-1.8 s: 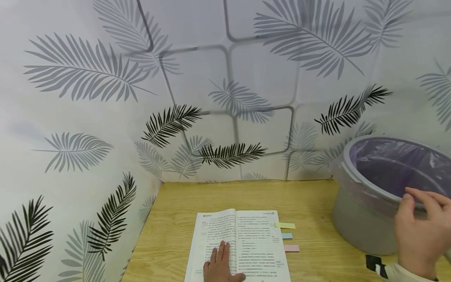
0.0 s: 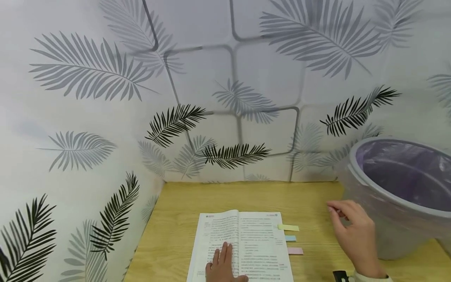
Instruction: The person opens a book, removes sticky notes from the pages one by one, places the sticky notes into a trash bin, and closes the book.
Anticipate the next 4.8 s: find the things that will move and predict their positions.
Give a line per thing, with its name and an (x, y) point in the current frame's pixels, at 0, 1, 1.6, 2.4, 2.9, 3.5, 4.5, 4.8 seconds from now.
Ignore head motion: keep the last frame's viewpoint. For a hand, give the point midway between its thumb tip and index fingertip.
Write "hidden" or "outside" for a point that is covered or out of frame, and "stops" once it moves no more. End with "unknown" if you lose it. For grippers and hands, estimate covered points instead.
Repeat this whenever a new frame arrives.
right hand: (322, 201) (306, 212) (301, 218) (299, 224) (295, 223) (288, 220) stops

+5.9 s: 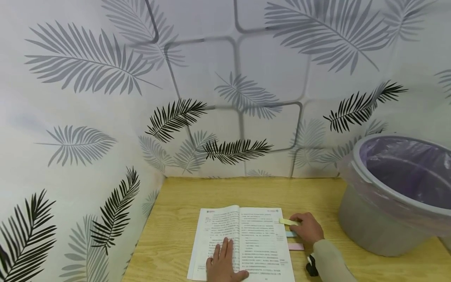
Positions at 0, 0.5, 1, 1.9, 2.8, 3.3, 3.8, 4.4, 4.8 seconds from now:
narrow yellow sticky note: (289, 222) (291, 221) (288, 214) (303, 192) (325, 190) (358, 178) (403, 177) (410, 182) (408, 184)
right hand: (286, 216) (287, 215) (285, 208) (298, 188) (319, 186) (351, 176) (392, 173) (400, 178) (399, 180)

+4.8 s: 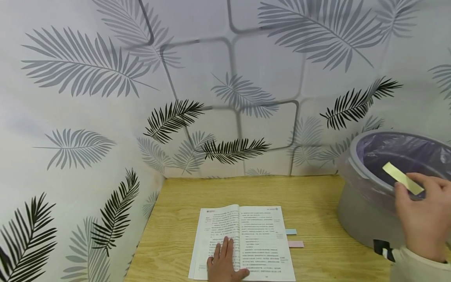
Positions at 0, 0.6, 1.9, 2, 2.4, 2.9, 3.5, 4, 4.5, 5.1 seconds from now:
right hand: (395, 176) (393, 176) (394, 176) (394, 176) (397, 176) (366, 187) (318, 201) (293, 217) (280, 225) (280, 226)

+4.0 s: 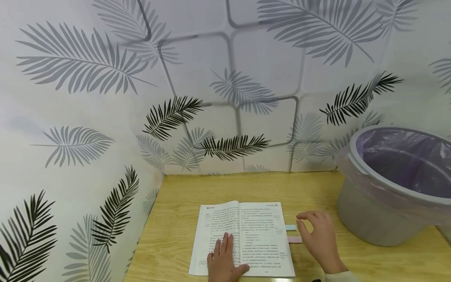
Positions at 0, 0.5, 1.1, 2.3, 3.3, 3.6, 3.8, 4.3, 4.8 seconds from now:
right hand: (292, 213) (279, 221) (280, 222) (280, 219) (260, 232) (248, 241) (244, 245) (246, 247) (243, 254)

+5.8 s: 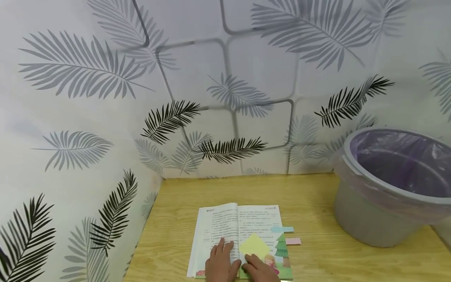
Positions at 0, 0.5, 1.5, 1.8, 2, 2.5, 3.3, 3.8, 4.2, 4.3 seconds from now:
right hand: (241, 265) (241, 265) (240, 266) (240, 266) (240, 266) (242, 264) (259, 242) stops

